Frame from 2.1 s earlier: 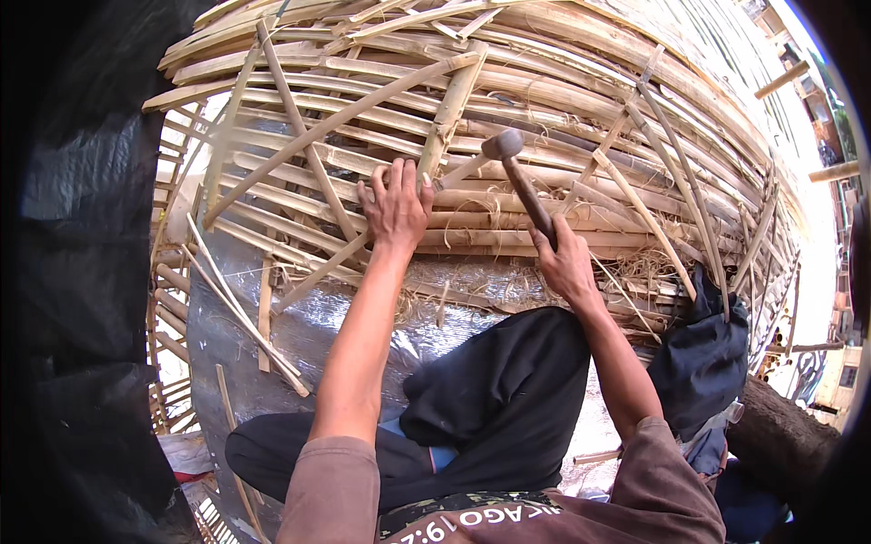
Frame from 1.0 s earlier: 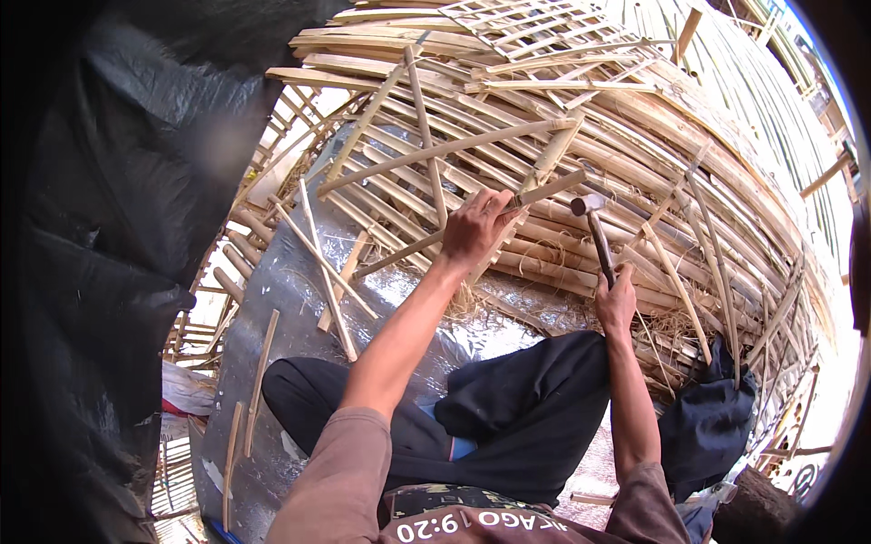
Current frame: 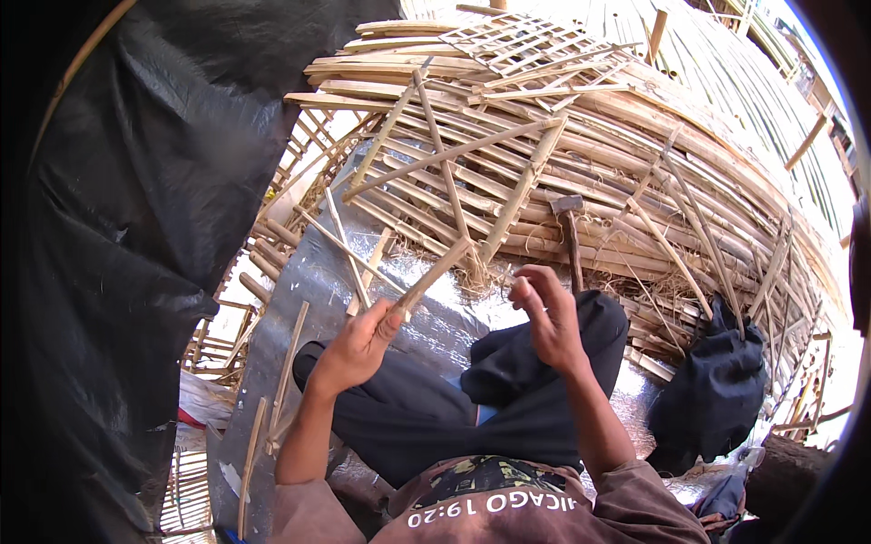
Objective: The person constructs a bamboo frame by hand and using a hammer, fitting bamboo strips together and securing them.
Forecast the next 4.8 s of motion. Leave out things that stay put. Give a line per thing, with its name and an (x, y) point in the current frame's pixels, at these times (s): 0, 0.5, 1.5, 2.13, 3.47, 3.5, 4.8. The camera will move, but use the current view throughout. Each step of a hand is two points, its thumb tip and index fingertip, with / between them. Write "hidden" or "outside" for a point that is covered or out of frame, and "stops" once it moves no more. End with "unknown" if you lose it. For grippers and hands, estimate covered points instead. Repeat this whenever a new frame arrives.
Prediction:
flat bamboo strip: (388, 317) (418, 381) (452, 395) (454, 403) (465, 395) stops
left hand: (402, 317)/(398, 318) (431, 376)/(427, 371) (452, 389)/(459, 404) (456, 397)/(464, 411) (470, 380)/(476, 400) stops
right hand: (519, 286)/(518, 274) (466, 329)/(473, 321) (495, 328)/(510, 320) (501, 333)/(512, 328) (498, 327)/(509, 327) (498, 324)/(510, 326) (489, 319)/(505, 322)

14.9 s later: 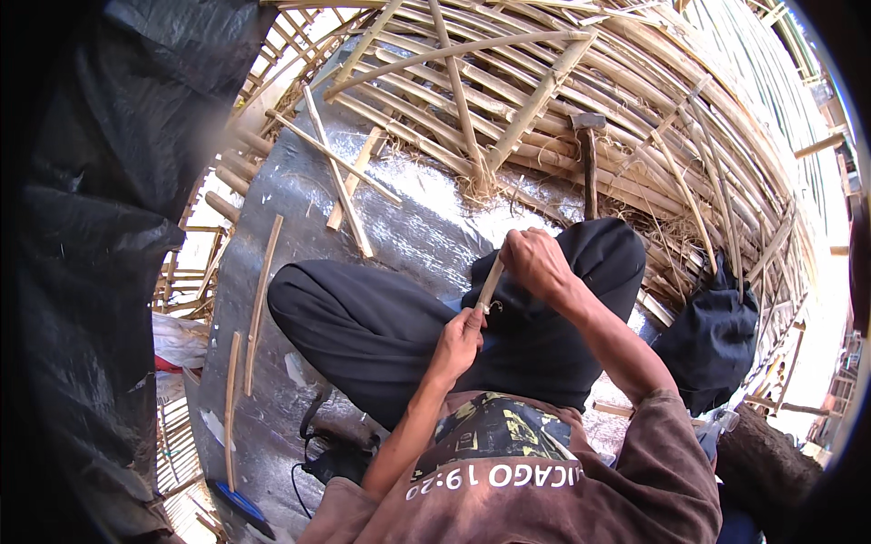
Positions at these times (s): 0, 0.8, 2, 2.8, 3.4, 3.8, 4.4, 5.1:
flat bamboo strip: (474, 322) (471, 323) (484, 337) (457, 327) (464, 323) (469, 331) stops
left hand: (479, 307)/(483, 331) (475, 308)/(483, 330) (496, 332)/(485, 311) (466, 318)/(464, 304) (468, 321)/(472, 310) (474, 325)/(484, 323) (469, 323)/(485, 321) (466, 319)/(484, 318)
right hand: (506, 249)/(517, 251) (514, 240)/(527, 246) (544, 241)/(517, 264) (498, 231)/(492, 255) (496, 225)/(500, 252) (498, 230)/(515, 253) (495, 235)/(516, 254) (492, 234)/(507, 250)

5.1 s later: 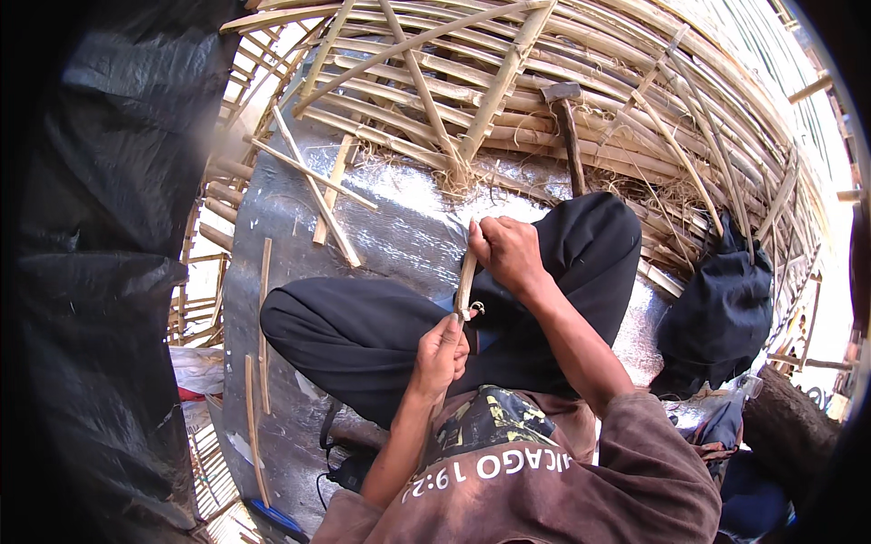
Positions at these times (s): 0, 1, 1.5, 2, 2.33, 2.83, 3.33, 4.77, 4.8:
left hand: (455, 319)/(476, 314) (455, 316)/(476, 314) (457, 265)/(470, 272) (461, 269)/(467, 284) (457, 267)/(462, 279) (452, 268)/(466, 285) (456, 266)/(470, 287) (463, 273)/(475, 293) (462, 272)/(475, 293)
right hand: (471, 228)/(489, 242) (477, 241)/(490, 237) (474, 261)/(484, 254) (470, 264)/(484, 261) (464, 262)/(478, 257) (457, 252)/(476, 262) (463, 246)/(479, 259) (464, 258)/(478, 266) (465, 258)/(478, 266)

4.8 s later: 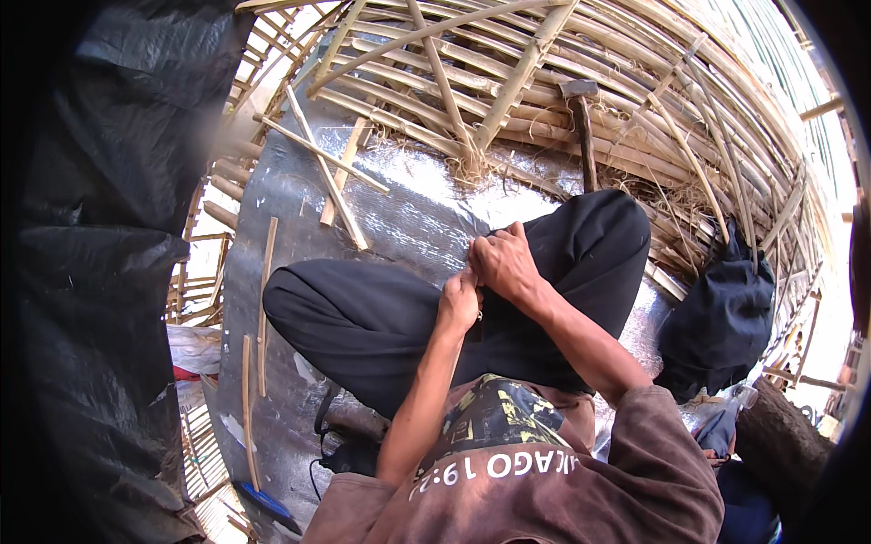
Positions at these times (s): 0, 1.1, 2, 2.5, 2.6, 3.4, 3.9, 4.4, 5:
flat bamboo strip: (461, 337) (459, 335) (373, 336) (379, 343) (379, 341) (379, 343) (381, 344) (414, 339) (437, 335)
small clear plastic bag of nails: hidden hidden (650, 429) (609, 450) (611, 450) (646, 314) (648, 292) hidden hidden
left hand: (469, 262)/(480, 284) (466, 267)/(479, 285) (369, 222)/(385, 234) (372, 226)/(388, 237) (373, 225)/(390, 237) (369, 227)/(387, 240) (368, 227)/(387, 241) (419, 221)/(439, 239) (443, 223)/(470, 228)
right hand: (473, 248)/(485, 257) (538, 151)/(549, 181) (647, 432)/(648, 438) (603, 453)/(608, 457) (603, 450)/(608, 454) (644, 327)/(648, 328) (647, 300)/(652, 299) (623, 256)/(615, 254) (450, 301)/(459, 282)

